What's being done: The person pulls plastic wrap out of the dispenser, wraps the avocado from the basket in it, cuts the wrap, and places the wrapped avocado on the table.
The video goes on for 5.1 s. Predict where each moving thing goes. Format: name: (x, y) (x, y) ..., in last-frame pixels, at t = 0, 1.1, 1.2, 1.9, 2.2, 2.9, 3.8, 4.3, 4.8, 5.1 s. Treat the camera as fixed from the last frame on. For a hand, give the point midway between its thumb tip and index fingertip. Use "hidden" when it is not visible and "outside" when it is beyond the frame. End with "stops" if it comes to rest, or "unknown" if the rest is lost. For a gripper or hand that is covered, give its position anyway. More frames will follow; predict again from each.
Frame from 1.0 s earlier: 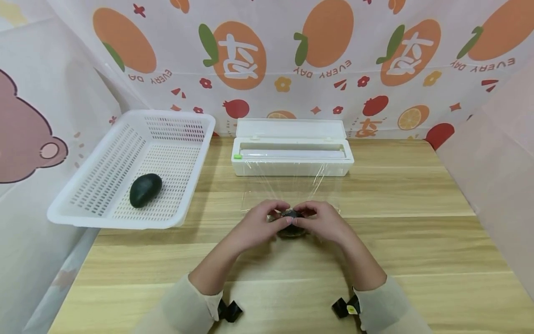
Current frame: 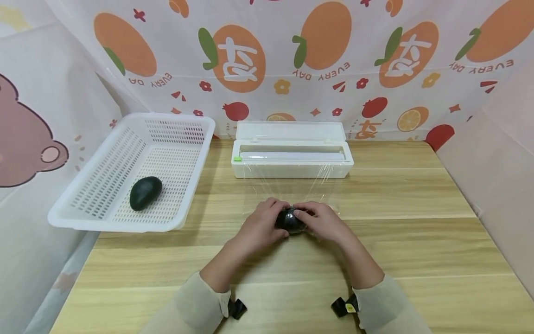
dark green avocado: (290, 220) (289, 212) (289, 212) (291, 209) (290, 207) (291, 206) (288, 203) (289, 200) (290, 198) (290, 196)
clear plastic wrap sheet: (291, 196) (291, 193) (291, 193) (292, 191) (291, 190) (292, 190) (291, 188) stops
left hand: (275, 222) (272, 210) (271, 208) (278, 209) (277, 206) (280, 207) (274, 205) (275, 199) (276, 196) (275, 193)
right hand: (279, 210) (277, 211) (278, 210) (277, 201) (286, 191) (276, 200) (278, 196) (284, 187) (280, 184) (275, 194)

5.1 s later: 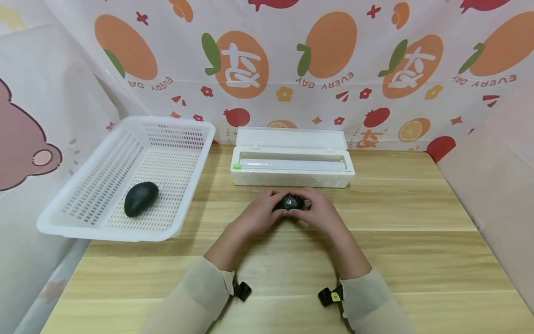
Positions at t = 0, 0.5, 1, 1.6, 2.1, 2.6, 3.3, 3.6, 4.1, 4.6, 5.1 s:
dark green avocado: (290, 204) (290, 201) (289, 199) (287, 198) (286, 194) stops
left hand: (275, 202) (272, 202) (273, 201) (271, 197) (268, 192) (270, 192) (269, 192) (265, 191) (253, 189) (253, 188) (229, 167)
right hand: (275, 202) (276, 197) (276, 197) (280, 193) (274, 195) (275, 189) stops

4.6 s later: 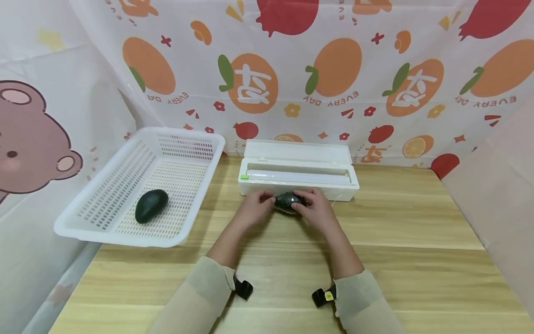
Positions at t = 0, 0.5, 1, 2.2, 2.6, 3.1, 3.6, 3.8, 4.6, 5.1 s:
clear plastic wrap sheet: (290, 199) (287, 199) (288, 200) (285, 201) (277, 205) stops
left hand: (260, 197) (238, 176) stops
right hand: (279, 199) (279, 200) (279, 200) (272, 194) (247, 184) (229, 180) (227, 180) (227, 179) (229, 179) (235, 179)

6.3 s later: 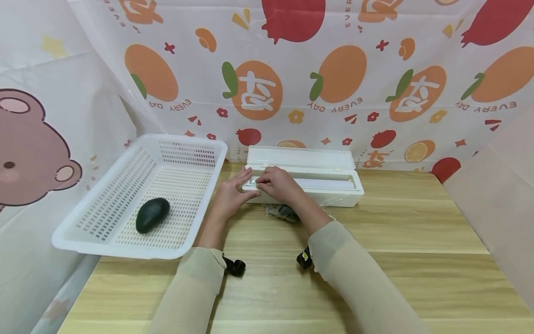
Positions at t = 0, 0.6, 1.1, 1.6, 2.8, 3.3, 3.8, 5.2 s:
green slide cutter: (258, 185) (258, 186) (260, 186) (263, 186) (291, 187) (301, 187) (311, 188) (359, 188)
right hand: (241, 186) (242, 187) (244, 187) (246, 186) (275, 187) (285, 188) (296, 188) (345, 186)

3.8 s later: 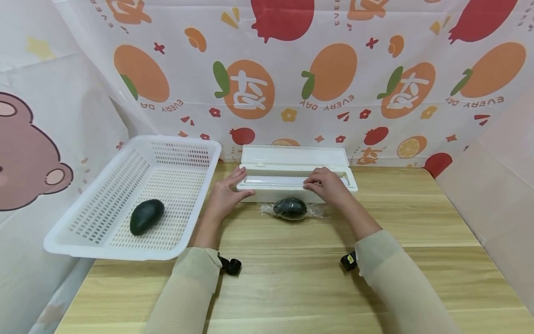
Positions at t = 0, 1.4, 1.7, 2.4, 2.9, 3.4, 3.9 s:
clear plastic wrap sheet: (290, 206) (290, 206) (290, 206) (290, 206) (318, 215) (314, 216) (319, 216)
green slide cutter: (305, 186) (353, 185) stops
left hand: (236, 182) (237, 181) (237, 182) (237, 184) (241, 192) (244, 199) (264, 208)
right hand: (290, 186) (338, 184) (322, 189) (320, 203) (299, 201) (290, 206) (297, 215)

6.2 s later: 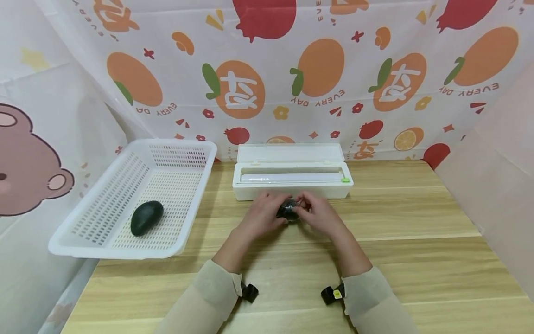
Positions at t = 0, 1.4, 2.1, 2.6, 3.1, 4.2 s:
clear plastic wrap sheet: (290, 208) (292, 210) (287, 218) (285, 222) (286, 212) (285, 211)
left hand: (276, 210) (274, 207) (274, 208) (268, 200) (271, 211) (264, 201)

